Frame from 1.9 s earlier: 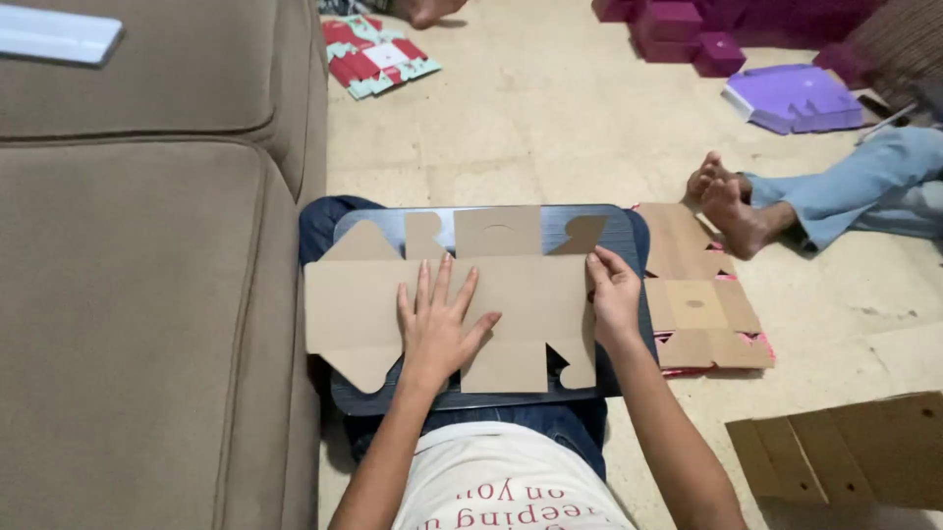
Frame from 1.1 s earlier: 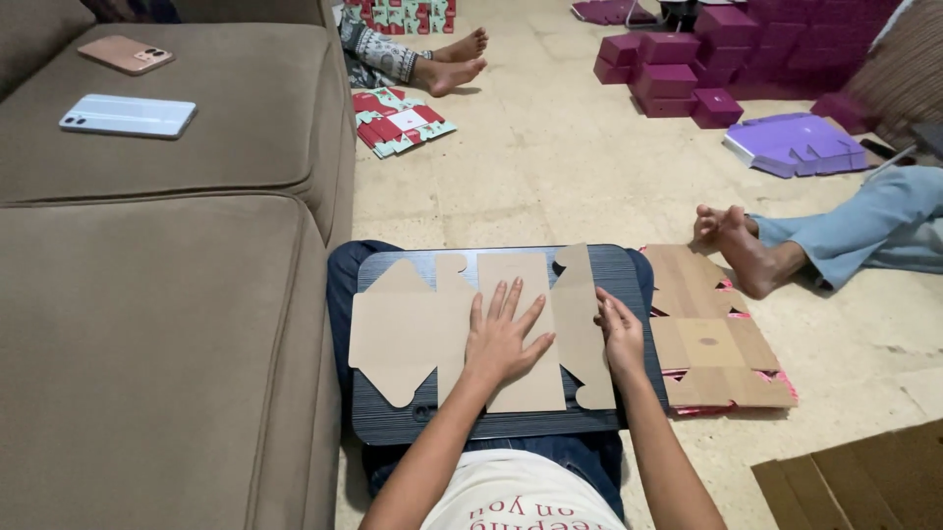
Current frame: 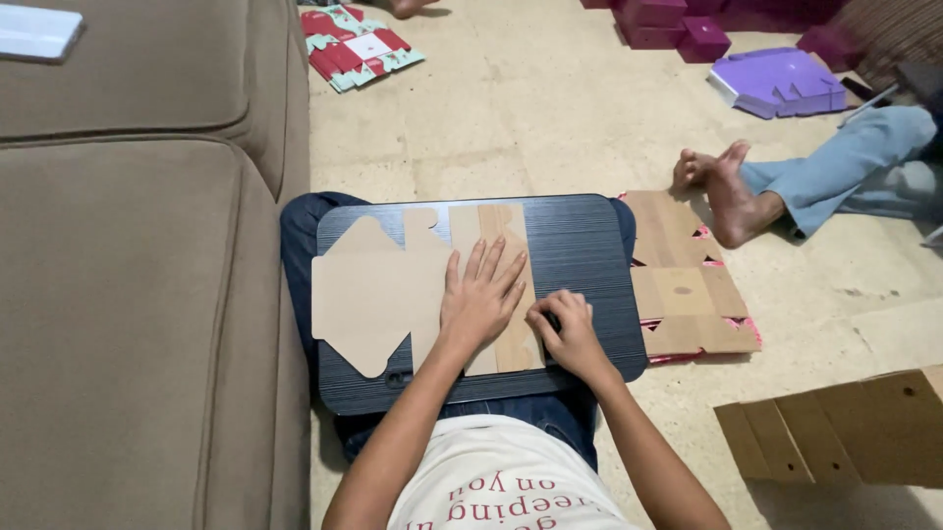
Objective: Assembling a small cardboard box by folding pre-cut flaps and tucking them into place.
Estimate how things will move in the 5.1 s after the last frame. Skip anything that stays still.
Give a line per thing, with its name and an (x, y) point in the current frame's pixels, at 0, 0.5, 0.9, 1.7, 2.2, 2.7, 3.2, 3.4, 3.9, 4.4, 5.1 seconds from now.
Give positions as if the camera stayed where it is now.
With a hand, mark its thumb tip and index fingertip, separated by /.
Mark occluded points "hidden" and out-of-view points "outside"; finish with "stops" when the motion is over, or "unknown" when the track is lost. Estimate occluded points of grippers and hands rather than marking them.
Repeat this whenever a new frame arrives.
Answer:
brown pre-cut cardboard box blank: (430, 290) (436, 291) (436, 292) (433, 287) (430, 290) (431, 289) (436, 290) (437, 289) (433, 293) (447, 298) (468, 300)
left hand: (525, 286)/(527, 256) (522, 282)/(523, 253) (522, 281)/(515, 250) (520, 282)/(513, 250) (521, 283)/(513, 251) (520, 284)/(512, 251) (524, 283)/(514, 249) (523, 282)/(516, 253) (521, 310)/(514, 247) (514, 319)/(528, 265) (440, 280)/(415, 278)
right hand: (531, 316)/(531, 313) (526, 272)/(531, 278) (527, 253)/(529, 258) (531, 276)/(532, 277) (534, 319)/(538, 320) (522, 262)/(526, 265) (528, 293)/(523, 287) (546, 282)/(535, 273) (505, 300)/(484, 302) (491, 315)/(479, 292) (477, 317)/(473, 298)

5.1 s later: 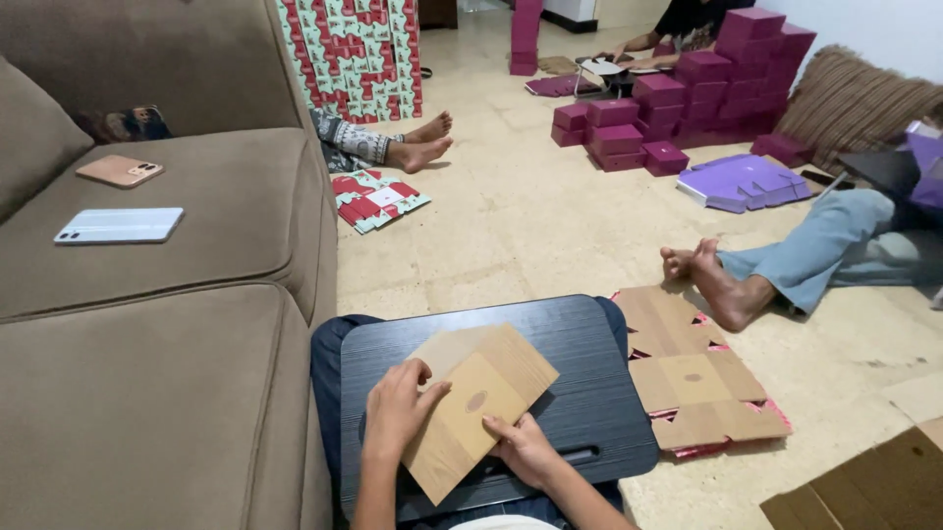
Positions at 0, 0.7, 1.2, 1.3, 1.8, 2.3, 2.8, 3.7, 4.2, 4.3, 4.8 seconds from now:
brown pre-cut cardboard box blank: (474, 402) (474, 376) (461, 379) (459, 379) (457, 381) (455, 378) (454, 376) (462, 390) (427, 397) (426, 397) (492, 363)
left hand: (446, 384)/(426, 384) (463, 420)/(478, 440) (439, 419)/(454, 433) (440, 418)/(453, 430) (441, 421)/(463, 443) (439, 417)/(458, 433) (435, 415)/(453, 426) (390, 415)/(427, 390) (446, 413)/(459, 398) (457, 414)/(465, 400) (493, 427)/(498, 426)
right hand: (485, 418)/(481, 401) (479, 402)/(480, 412) (464, 416)/(463, 443) (463, 416)/(464, 443) (474, 409)/(471, 435) (481, 411)/(477, 438) (481, 416)/(479, 443) (482, 398)/(475, 387) (481, 403)/(496, 374) (482, 406)/(489, 386) (495, 400)/(500, 390)

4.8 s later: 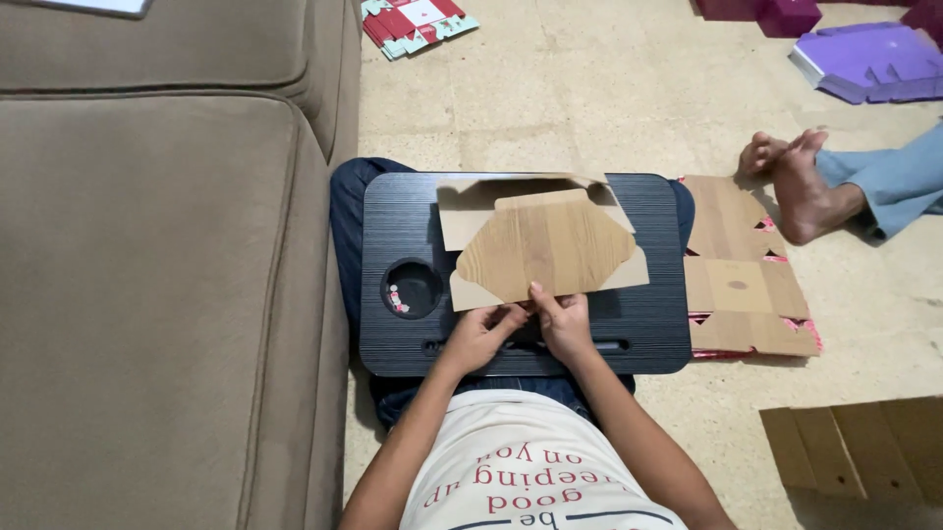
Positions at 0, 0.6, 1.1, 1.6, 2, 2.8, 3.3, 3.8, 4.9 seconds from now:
brown pre-cut cardboard box blank: (539, 243) (514, 254) (516, 252) (502, 255) (490, 254) (517, 265) (548, 278) (583, 269) (584, 272)
left hand: (530, 312)/(534, 312) (502, 300)/(505, 312) (496, 295)/(502, 318) (496, 296)/(508, 316) (496, 296)/(511, 316) (564, 387)/(565, 380) (520, 342)/(515, 325) (485, 350)/(477, 326) (478, 308)/(472, 305)
right hand: (533, 282)/(540, 273) (516, 298)/(515, 319) (526, 291)/(517, 316) (537, 284)/(521, 315) (534, 284)/(513, 316) (600, 237)/(566, 254) (605, 238)/(639, 201) (704, 269)/(760, 225) outside

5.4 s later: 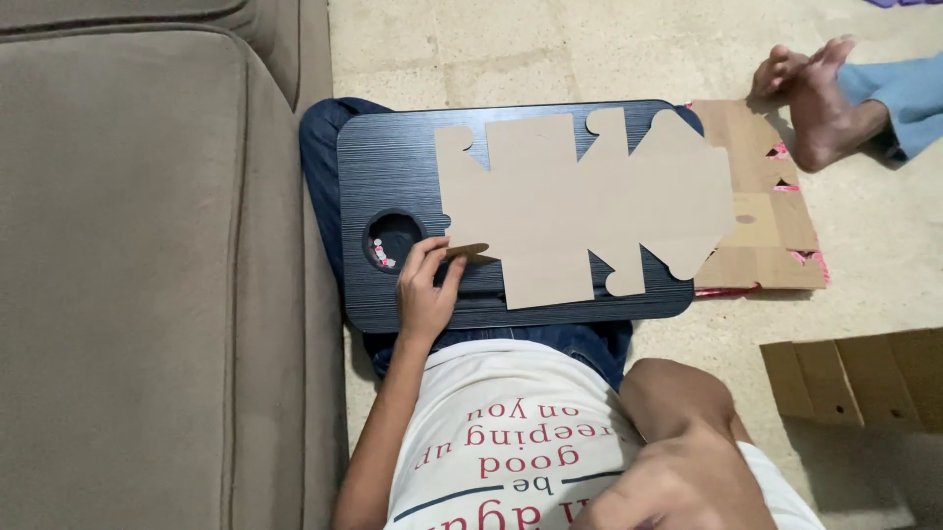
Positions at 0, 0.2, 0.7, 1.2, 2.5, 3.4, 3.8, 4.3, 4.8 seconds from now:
brown pre-cut cardboard box blank: (578, 208) (580, 206) (562, 212) (569, 208) (571, 206) (556, 191) (543, 191) (532, 198) (527, 200)
left hand: (462, 257)/(455, 254) (461, 255)/(454, 254) (441, 251)/(438, 249) (439, 219)/(417, 206) (474, 239)/(473, 265) (442, 233)/(453, 263) (483, 254)/(487, 267) (472, 249)/(477, 262) (461, 238)/(473, 256)

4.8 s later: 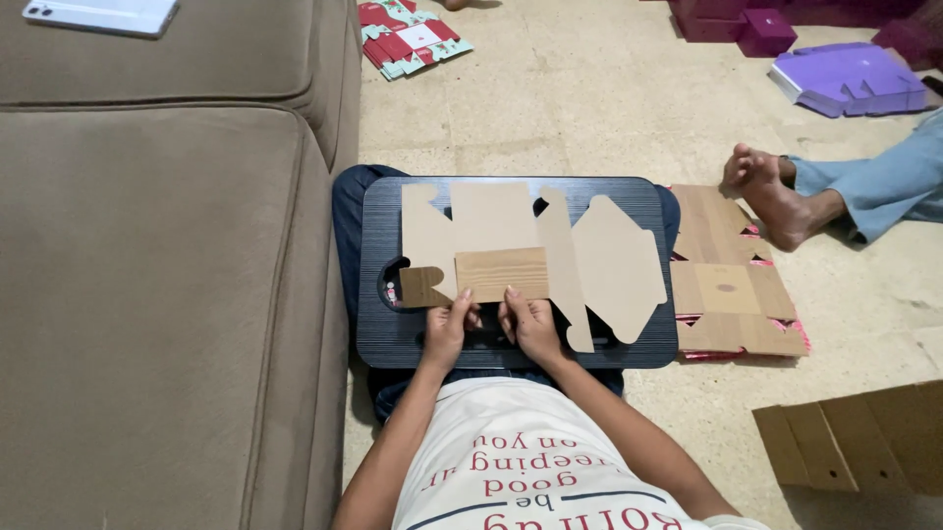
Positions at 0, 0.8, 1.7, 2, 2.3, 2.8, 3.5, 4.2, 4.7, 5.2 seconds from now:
brown pre-cut cardboard box blank: (530, 259) (509, 257) (491, 260) (495, 258) (499, 258) (500, 255) (492, 252) (499, 262) stops
right hand: (510, 287)/(500, 319) (499, 289)/(490, 317) (490, 297)/(489, 325) (510, 290)/(499, 315) (519, 288)/(505, 313) (528, 287)/(514, 305) (546, 276)/(530, 291) (567, 311)/(546, 323) (570, 305)/(557, 332) (582, 300)/(566, 334)

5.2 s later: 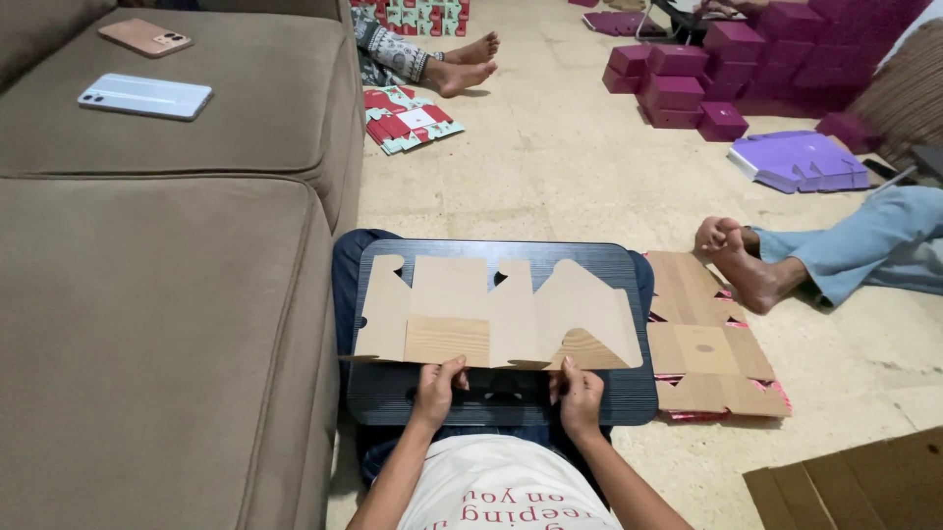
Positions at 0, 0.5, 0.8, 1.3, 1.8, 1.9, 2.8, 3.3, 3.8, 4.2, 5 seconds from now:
brown pre-cut cardboard box blank: (491, 315) (486, 314) (479, 313) (477, 312) (472, 308) (467, 303) (494, 282) (490, 287) (514, 295) (504, 293) (507, 288)
left hand: (462, 357)/(466, 379) (457, 354)/(464, 368) (450, 351)/(458, 363) (442, 350)/(452, 369) (437, 342)/(435, 341) (432, 339)/(430, 334) (425, 273)/(428, 268) (439, 258)/(462, 262) (440, 318)/(493, 313) (484, 352)/(484, 351) (491, 359)/(492, 363)
right hand: (567, 358)/(552, 391) (588, 350)/(579, 377) (594, 349)/(585, 373) (602, 352)/(589, 374) (629, 363)/(587, 378) (632, 362)/(586, 375) (581, 360)/(552, 351) (562, 371)/(543, 395) (561, 353)/(549, 381) (501, 370)/(513, 387) (500, 358)/(499, 382)

